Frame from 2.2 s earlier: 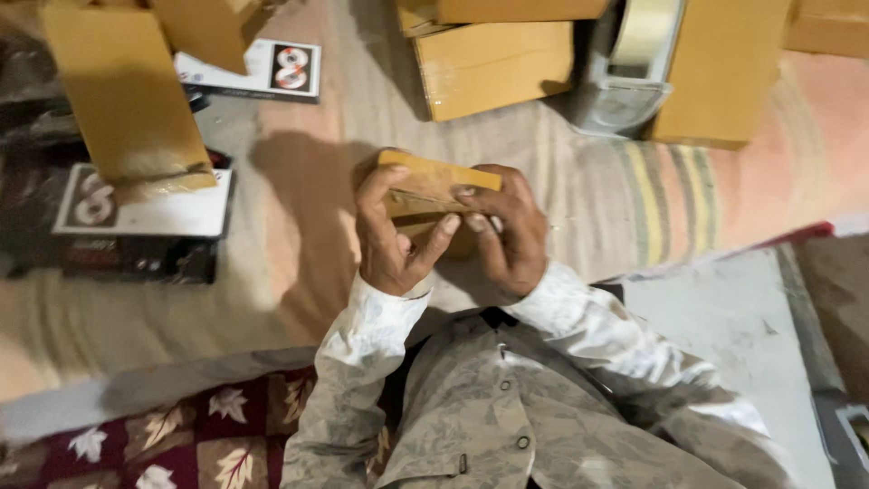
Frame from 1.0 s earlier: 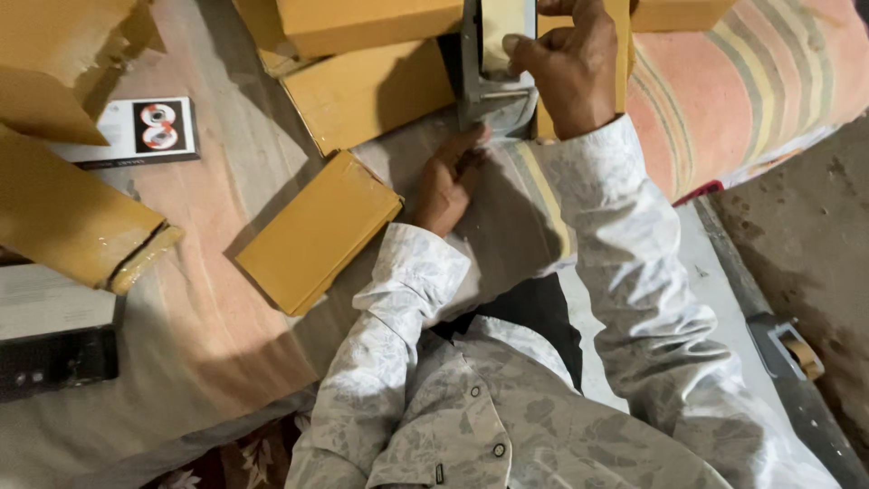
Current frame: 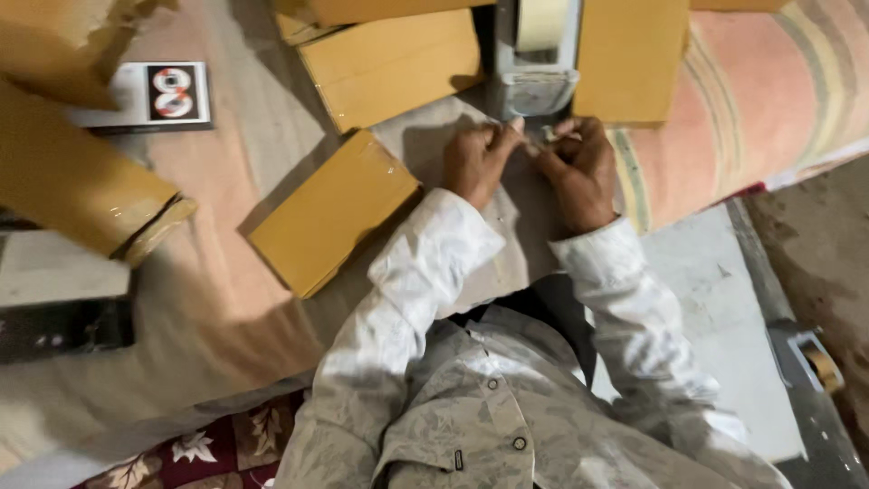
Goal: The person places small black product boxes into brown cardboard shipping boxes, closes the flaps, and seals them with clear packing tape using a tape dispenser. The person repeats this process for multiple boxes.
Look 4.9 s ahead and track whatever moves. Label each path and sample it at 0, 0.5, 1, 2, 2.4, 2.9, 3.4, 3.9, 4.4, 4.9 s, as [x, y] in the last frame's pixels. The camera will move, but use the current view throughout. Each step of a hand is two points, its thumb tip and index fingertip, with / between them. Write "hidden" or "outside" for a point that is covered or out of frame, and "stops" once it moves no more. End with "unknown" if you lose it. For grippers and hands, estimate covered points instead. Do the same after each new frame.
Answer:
brown cardboard shipping box: [334, 213] [385, 190] [372, 211] [380, 214] [374, 214] [358, 210] [348, 232] [365, 228] [345, 197] [375, 190]
strip of clear tape: [532, 140] [529, 229] [500, 222] [406, 192] [384, 191] hidden hidden hidden hidden hidden
left hand: [525, 127]/[518, 147] [410, 196]/[372, 102] [389, 198]/[333, 175] [390, 245]/[377, 177] [372, 254]/[351, 174] [362, 198]/[316, 171] [290, 210]/[278, 205] [326, 204]/[307, 205] [371, 238]/[334, 235] [342, 183]/[327, 166]
right hand: [534, 153]/[559, 136] [545, 228]/[556, 190] [506, 207]/[523, 152] [409, 211]/[460, 112] [414, 253]/[421, 125] [365, 238]/[371, 176] [388, 171]/[397, 154] [395, 182]/[404, 165] [399, 198]/[406, 178] [340, 171]/[358, 144]

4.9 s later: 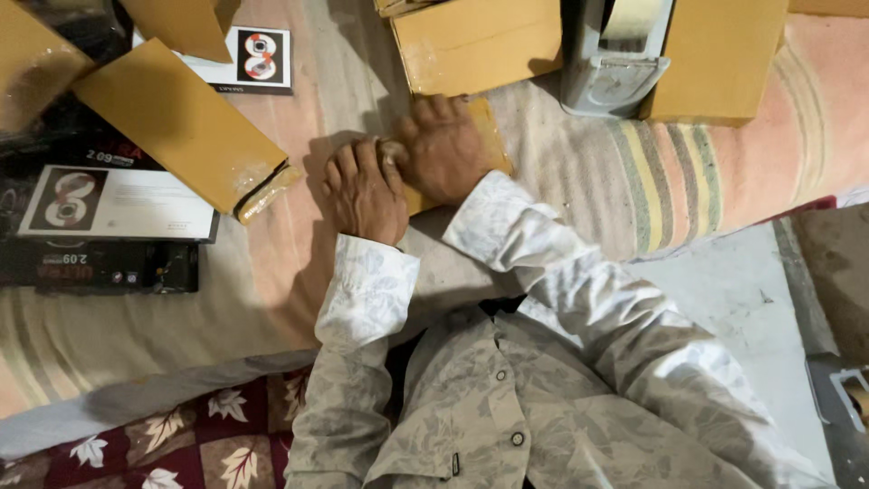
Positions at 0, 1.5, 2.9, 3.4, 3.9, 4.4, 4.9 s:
brown cardboard shipping box: [428, 160] [372, 208] [743, 57] outside stops
brown cardboard shipping box: [183, 129] [183, 129] [183, 129] [183, 129] [191, 128] [387, 194] [433, 215]
left hand: [390, 155]/[377, 137] [365, 179]/[353, 184] [417, 204]/[399, 175] [415, 212]/[410, 206] [212, 124]/[105, 125] [339, 198]/[291, 189] [300, 93]/[309, 54]
right hand: [390, 142]/[410, 117] [372, 179]/[391, 169] [766, 160]/[798, 116] [631, 97]/[596, 135] [419, 217]/[436, 220] [455, 190]/[467, 142] [517, 178]/[523, 147]

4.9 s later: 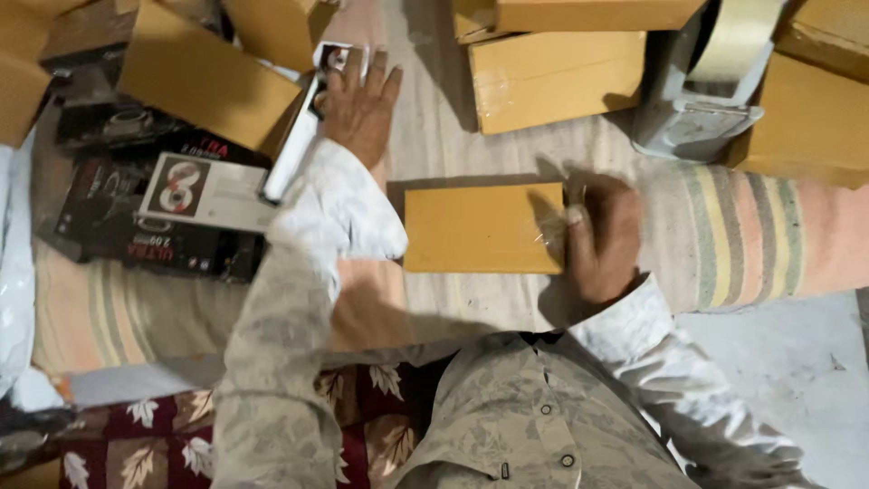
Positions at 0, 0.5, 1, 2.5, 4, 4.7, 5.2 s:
brown cardboard shipping box: [485, 228] [472, 226] [470, 214] [524, 212] [490, 206] [541, 212] [509, 210]
black and white smartwatch box: [330, 58] [338, 48] [401, 30] [560, 300] [498, 193] [560, 207] [522, 193]
black and white smartwatch box: [295, 143] hidden hidden [365, 157] stops
left hand: [376, 97]/[388, 62] [347, 83]/[341, 18] [455, 106]/outside [493, 187]/[476, 187] [438, 212]/[408, 177] [512, 217]/[498, 190] [480, 194]/[465, 184]
right hand: [576, 203]/[587, 173] [557, 218]/[587, 175] [570, 183]/[571, 168] [609, 348]/[579, 307] [528, 226]/[595, 158] [583, 112]/[592, 113] [585, 193]/[595, 174]

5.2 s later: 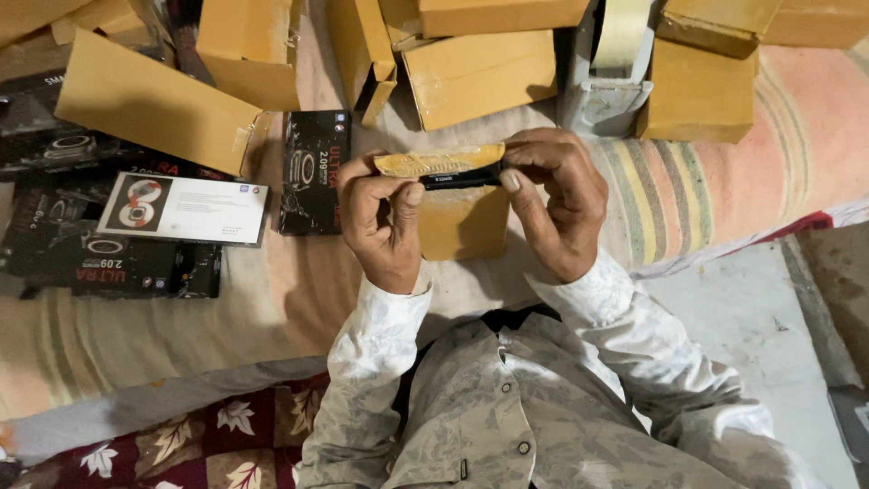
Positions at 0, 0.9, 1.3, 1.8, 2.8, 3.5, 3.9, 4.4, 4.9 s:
brown cardboard shipping box: [455, 201] [461, 202] [463, 202] [456, 206] [436, 188] [433, 192] [433, 190] [469, 176] [479, 185]
strip of clear tape: hidden hidden hidden hidden hidden [594, 96] [596, 126] [588, 156] [580, 186]
left hand: [422, 184]/[408, 178] [402, 165]/[413, 169] [408, 165]/[408, 178] [409, 192]/[391, 186] [533, 199]/[527, 143] [579, 176]/[576, 131] [565, 173]/[561, 141] [519, 224]/[516, 108] [488, 201]/[485, 90]
right hand: [515, 170]/[521, 153] [507, 180]/[517, 181] [510, 175]/[519, 177] [499, 196]/[504, 182] [637, 103]/[647, 95] [618, 90]/[650, 75] [611, 116]/[635, 116] [584, 130]/[586, 134] [594, 163]/[592, 179]

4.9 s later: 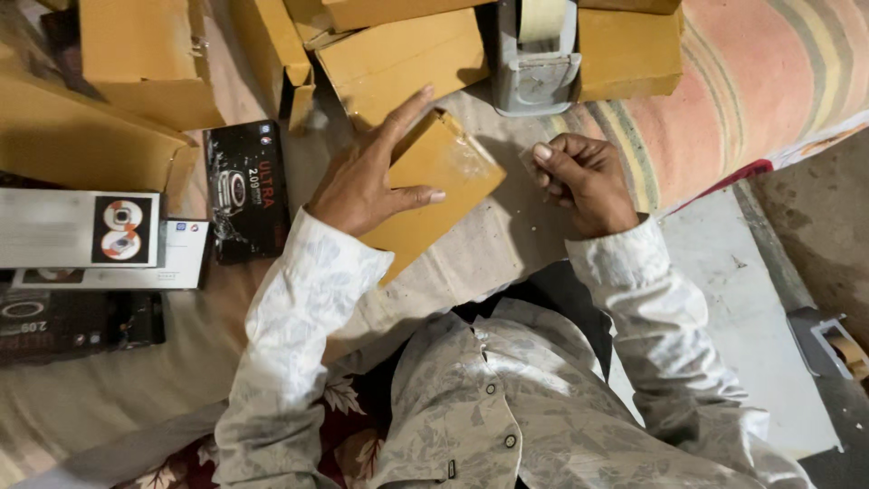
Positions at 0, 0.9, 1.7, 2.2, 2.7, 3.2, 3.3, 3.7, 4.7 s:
brown cardboard shipping box: [428, 190] [400, 190] [408, 196] [375, 197] [391, 210] [396, 205] [395, 210] [400, 216] [394, 192]
strip of clear tape: [532, 174] [413, 195] [415, 200] [322, 196] hidden hidden hidden hidden hidden
left hand: [441, 205]/[415, 92] [399, 231]/[362, 206] [398, 249]/[394, 173] [345, 234]/[290, 182] [337, 209]/[324, 195] [374, 203]/[362, 185] [371, 192]/[360, 192] [382, 193]/[361, 197] [387, 213]/[352, 186]
right hand: [541, 149]/[543, 165] [426, 192]/[431, 210] [427, 219]/[428, 215] [446, 173]/[448, 154] [444, 147]/[453, 150] [381, 195]/[384, 177] [390, 190]/[394, 171] [399, 191]/[419, 176] [415, 193]/[443, 155]

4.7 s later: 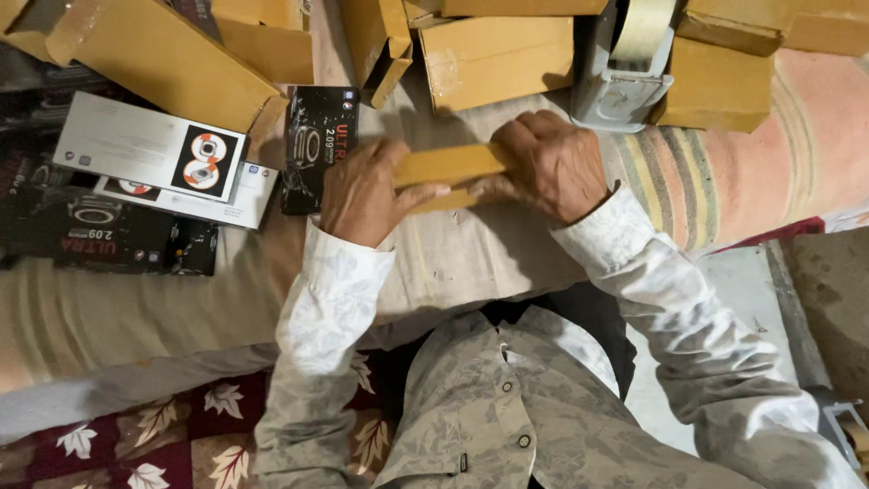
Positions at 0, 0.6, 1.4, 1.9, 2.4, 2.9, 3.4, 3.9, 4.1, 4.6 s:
brown cardboard shipping box: [448, 177] [439, 165] [453, 155] [452, 156] [460, 165] [434, 161] [451, 151] [551, 154] [649, 127] outside
left hand: [435, 195]/[404, 163] [415, 138]/[402, 137] [433, 214]/[418, 133] [425, 134]/[412, 127] [428, 145]/[410, 135] [360, 154]/[359, 142] [382, 148]/[364, 121] [465, 213]/[443, 201] [513, 245]/[496, 219] [453, 224]/[446, 219]
right hand: [472, 180]/[505, 149] [452, 125]/[462, 114] [469, 207]/[461, 131] [463, 135]/[472, 114] [471, 137]/[492, 120] [505, 140]/[506, 125] [494, 112]/[513, 94] [520, 202]/[535, 173] [662, 179]/[686, 147] outside

